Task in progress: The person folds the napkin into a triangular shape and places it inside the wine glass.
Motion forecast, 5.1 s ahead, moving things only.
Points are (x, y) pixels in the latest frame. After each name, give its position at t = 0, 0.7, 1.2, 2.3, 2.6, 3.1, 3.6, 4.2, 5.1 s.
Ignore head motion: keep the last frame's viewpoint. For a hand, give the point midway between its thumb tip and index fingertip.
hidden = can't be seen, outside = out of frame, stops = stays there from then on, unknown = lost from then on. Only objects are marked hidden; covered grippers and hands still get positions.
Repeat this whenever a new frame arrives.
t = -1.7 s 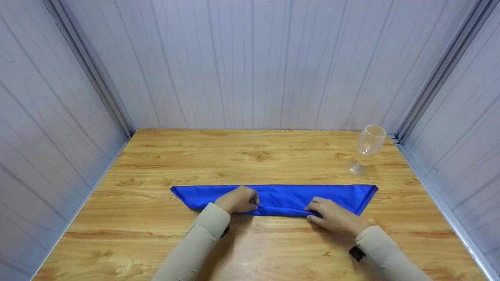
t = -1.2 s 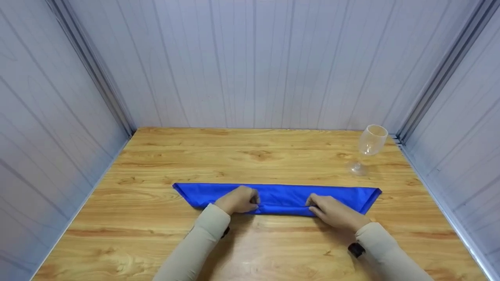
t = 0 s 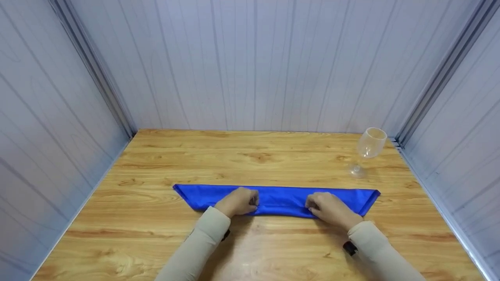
left hand: (254, 206) (253, 209) (254, 217) (250, 212) (249, 210) (251, 203) stops

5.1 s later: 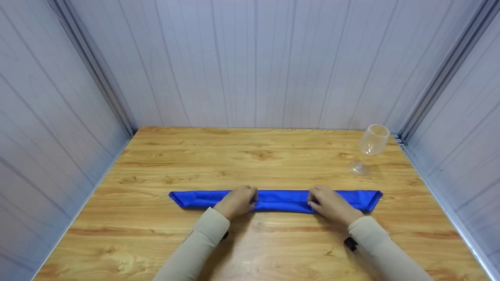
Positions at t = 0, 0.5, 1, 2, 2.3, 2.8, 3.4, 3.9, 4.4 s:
left hand: (252, 201) (253, 202) (252, 208) (254, 214) (253, 210) (252, 205) stops
right hand: (306, 202) (304, 205) (305, 211) (306, 216) (306, 214) (306, 210) (306, 206) stops

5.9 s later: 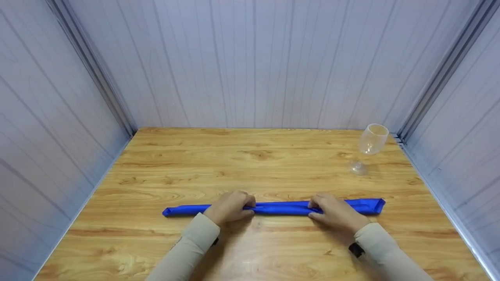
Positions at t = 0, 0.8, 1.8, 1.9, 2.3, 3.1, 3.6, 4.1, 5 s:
left hand: (251, 209) (252, 201) (252, 201) (253, 201) (253, 199) (267, 201) stops
right hand: (306, 211) (306, 208) (306, 200) (306, 200) (306, 201) (305, 201) (294, 203) (289, 203) (288, 203)

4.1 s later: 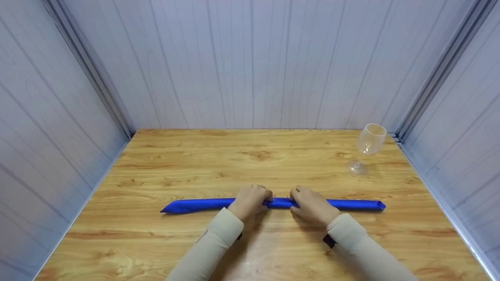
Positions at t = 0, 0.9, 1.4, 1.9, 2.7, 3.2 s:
blue cloth napkin: (279, 203) (279, 203) (280, 198) (280, 187) (286, 164) (294, 155)
left hand: (267, 203) (267, 201) (270, 194) (273, 182) (277, 163) (280, 157)
right hand: (289, 203) (288, 203) (284, 200) (284, 192) (290, 169) (294, 160)

